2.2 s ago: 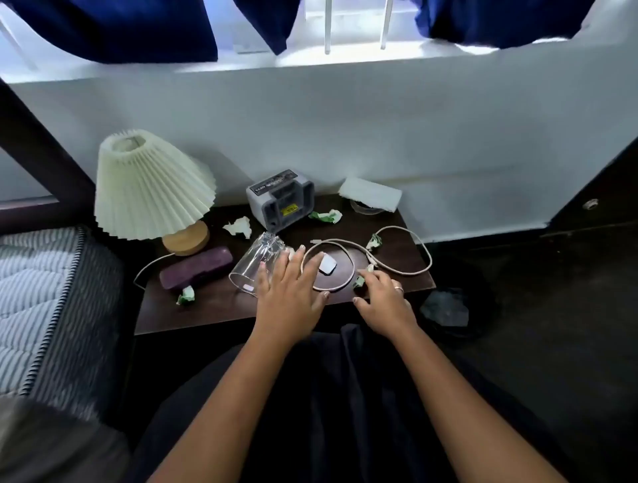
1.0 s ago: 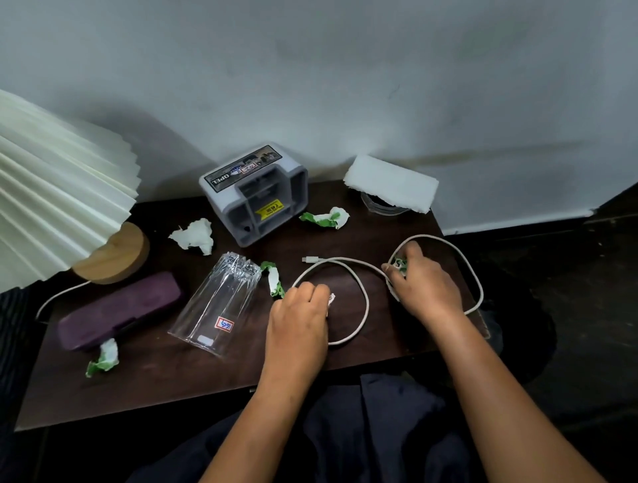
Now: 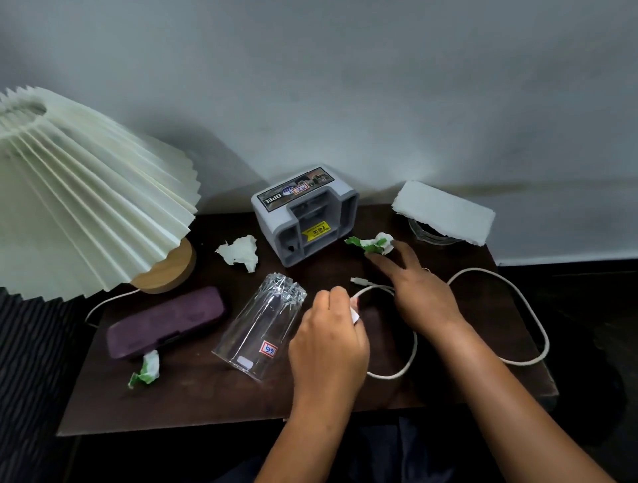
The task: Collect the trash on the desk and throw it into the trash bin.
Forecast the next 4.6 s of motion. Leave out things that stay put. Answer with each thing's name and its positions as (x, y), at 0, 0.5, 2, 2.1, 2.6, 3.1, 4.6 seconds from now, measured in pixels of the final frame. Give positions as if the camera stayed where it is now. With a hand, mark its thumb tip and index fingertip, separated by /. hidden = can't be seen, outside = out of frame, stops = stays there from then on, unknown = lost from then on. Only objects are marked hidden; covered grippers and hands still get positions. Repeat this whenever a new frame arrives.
white folded paper scrap: (354, 315) (244, 296) hidden hidden hidden hidden hidden
green and white paper scrap: (372, 243) (363, 261) hidden hidden hidden hidden hidden
white crumpled paper scrap: (239, 252) (239, 252) (239, 252) (236, 249) (228, 225) hidden hidden
left hand: (357, 301)/(350, 314) (264, 285)/(256, 305) (155, 366)/(133, 362) (157, 360)/(138, 359) (159, 366)/(151, 367) (241, 233)/(245, 306) (355, 266)/(377, 277)
right hand: (401, 283)/(369, 247) (360, 250)/(372, 261) (245, 263)/(227, 261) (249, 261)/(232, 255) (222, 236)/(220, 233) (275, 300)/(289, 293) (380, 270)/(345, 288)

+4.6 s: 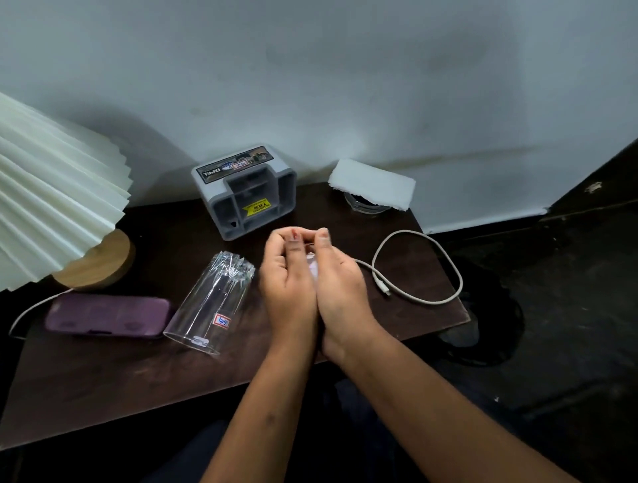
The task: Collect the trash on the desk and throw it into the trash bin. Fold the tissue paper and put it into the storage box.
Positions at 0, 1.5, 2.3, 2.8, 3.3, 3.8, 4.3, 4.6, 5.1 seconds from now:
gray plastic storage box: (245, 190) (245, 190) (245, 190) (249, 185) (247, 185) (262, 188) (266, 183) (269, 189) (263, 200)
left hand: (294, 227)/(314, 235) (515, 301)/(516, 307) (221, 233)/(225, 214) (210, 204)/(203, 194) (221, 214)/(201, 190) (229, 216)/(222, 187) (251, 234)/(269, 220) (219, 221)/(239, 210) (245, 229)/(227, 193)
right hand: (316, 229)/(286, 248) (571, 311)/(521, 304) (328, 205)/(316, 200) (277, 207)/(291, 174) (277, 200)/(275, 167) (294, 179)/(298, 161) (265, 190)/(276, 179) (292, 209)/(271, 188) (257, 223)/(283, 212)

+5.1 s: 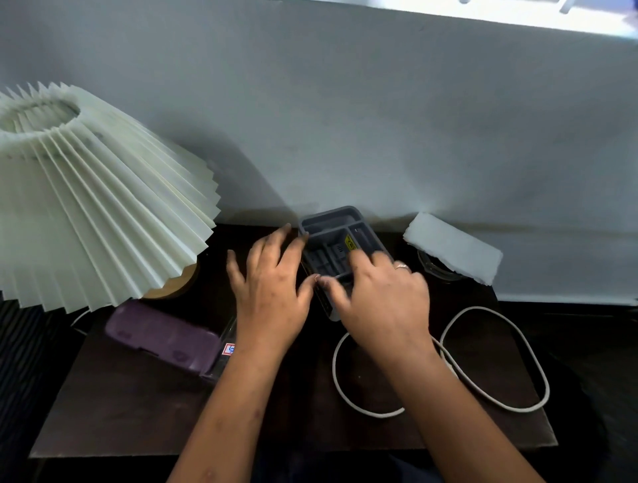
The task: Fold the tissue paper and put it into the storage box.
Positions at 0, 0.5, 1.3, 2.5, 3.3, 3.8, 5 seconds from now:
gray plastic storage box: (341, 254) (355, 245) (343, 240) (313, 229) stops
white tissue paper: (454, 247) (454, 247) (454, 247) (424, 195) (358, 253) (367, 260) (364, 226)
left hand: (314, 277)/(303, 237) (314, 275)/(315, 238) (314, 272)/(299, 226) (330, 273)/(327, 246) (340, 271)/(334, 232) (362, 289)/(351, 232) (358, 240)/(332, 195)
right hand: (330, 277)/(357, 268) (399, 284)/(373, 261) (374, 258)/(378, 219) (423, 232)/(436, 202) (358, 263)/(359, 217) (377, 269)/(367, 208) (345, 247)/(354, 212)

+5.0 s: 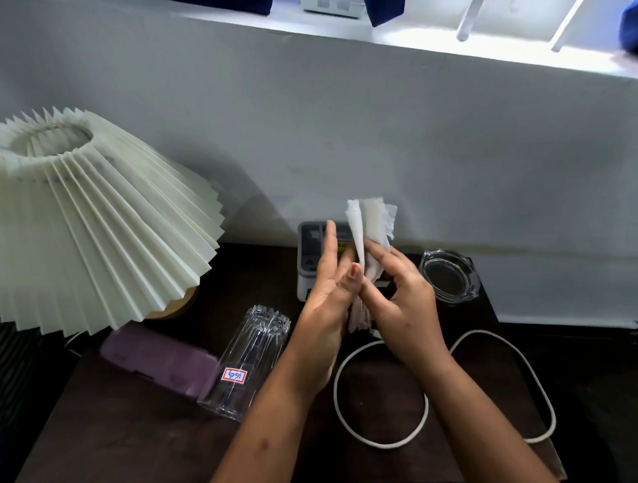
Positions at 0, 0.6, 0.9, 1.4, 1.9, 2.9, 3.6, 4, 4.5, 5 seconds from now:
white tissue paper: (369, 249) (390, 194) (361, 175) (364, 185) (359, 184) (341, 190) (331, 194) (361, 200) stops
left hand: (364, 264)/(338, 218) (342, 290)/(336, 249) (341, 296)/(336, 249) (342, 304)/(336, 258) (344, 306)/(338, 262) (345, 307)/(340, 262) (344, 306)/(338, 260) (344, 308)/(336, 261) (344, 311)/(337, 265) (344, 305)/(337, 259)
right hand: (350, 270)/(359, 235) (389, 193)/(396, 184) (360, 180)/(366, 175) (359, 198)/(368, 200) (353, 199)/(359, 182) (324, 229)/(352, 211) (333, 209)/(352, 190) (353, 232)/(361, 236) (347, 229)/(368, 221) (359, 222)/(382, 176)

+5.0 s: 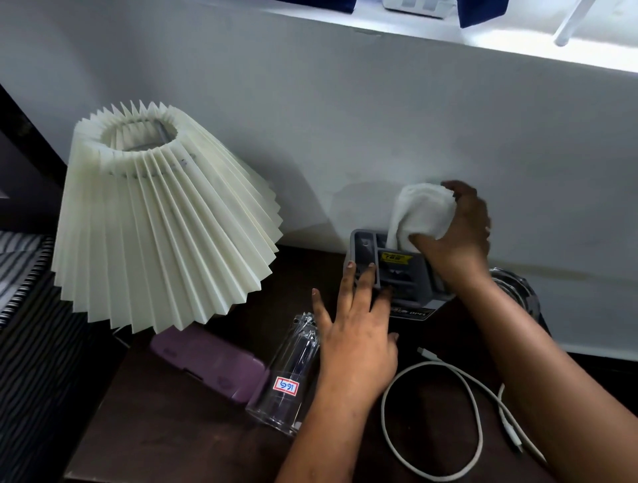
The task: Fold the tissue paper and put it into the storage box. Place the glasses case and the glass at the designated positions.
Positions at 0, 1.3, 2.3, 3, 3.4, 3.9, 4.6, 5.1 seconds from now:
gray plastic storage box: (398, 274) (398, 274) (396, 271) (384, 268) (379, 275) stops
white tissue paper: (421, 215) (407, 217) (390, 220) stops
purple glasses case: (209, 362) (209, 362) (209, 362) (209, 362) (209, 362) (201, 365) (182, 364) (287, 332)
left hand: (397, 322)/(393, 272) (396, 327)/(394, 274) (371, 302)/(354, 248) (353, 293)/(333, 240) (277, 313)/(273, 281) (182, 376)/(178, 348) (149, 340)/(150, 319) (258, 339)/(241, 306)
right hand: (416, 234)/(445, 186) (421, 218)/(409, 175) (422, 276)/(434, 247) (408, 275)/(433, 248) (361, 296)/(379, 250) (240, 414)/(242, 379) (170, 381)/(217, 372) (327, 306)/(309, 337)

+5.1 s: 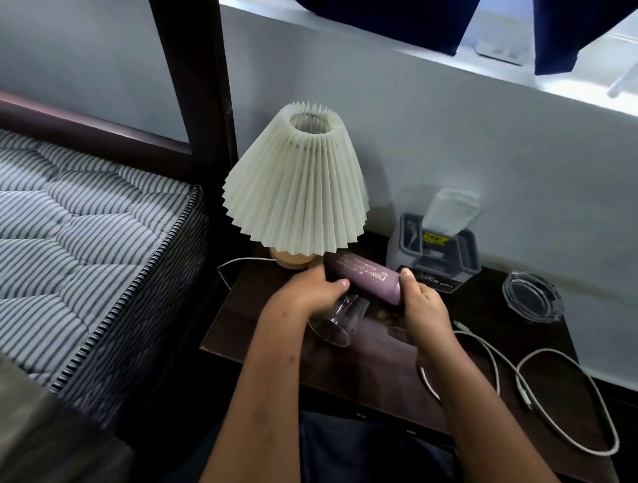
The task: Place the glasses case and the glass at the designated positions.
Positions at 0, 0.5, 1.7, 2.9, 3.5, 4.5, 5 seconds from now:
gray plastic storage box: (435, 252) (435, 252) (435, 252) (422, 248) stops
purple glasses case: (367, 278) (378, 260) (361, 247) (355, 246) stops
clear drinking glass: (340, 319) (351, 313) (325, 305) (330, 309) (335, 314) (455, 310) (597, 286)
left hand: (347, 278)/(329, 258) (366, 305)/(352, 256) (334, 308)/(315, 251) (338, 312)/(323, 254) (351, 319)/(327, 258) (439, 270)/(450, 305) (562, 342)/(563, 319)
right hand: (402, 262)/(381, 285) (385, 280)/(389, 263) (354, 280)/(361, 251) (415, 288)/(421, 258) (407, 287)/(418, 251) (430, 341)/(450, 279) (556, 278)/(615, 264)

